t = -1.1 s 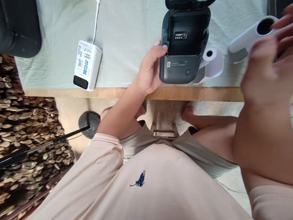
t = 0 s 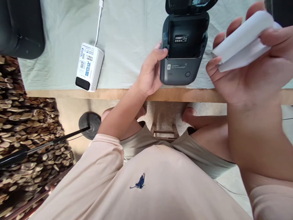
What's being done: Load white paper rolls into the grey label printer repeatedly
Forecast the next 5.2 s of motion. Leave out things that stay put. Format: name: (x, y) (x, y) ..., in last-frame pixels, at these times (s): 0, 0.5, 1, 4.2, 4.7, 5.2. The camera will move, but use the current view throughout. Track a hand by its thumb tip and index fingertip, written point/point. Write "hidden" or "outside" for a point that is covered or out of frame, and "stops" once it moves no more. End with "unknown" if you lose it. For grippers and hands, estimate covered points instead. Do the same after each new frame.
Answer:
grey label printer: (185, 48) (184, 48) (184, 49) (183, 59) (186, 73) (187, 50)
small white paper roll: (244, 39) (244, 34) (220, 32) (185, 74) (188, 87) (183, 73)
left hand: (168, 47)/(176, 44) (169, 46)/(177, 43) (171, 49)/(176, 43) (145, 60)/(175, 64) (185, 105)/(175, 136) (156, 23)/(222, 55)
right hand: (258, 40)/(246, 9) (230, 48)/(250, 3) (204, 51)/(228, 16) unknown

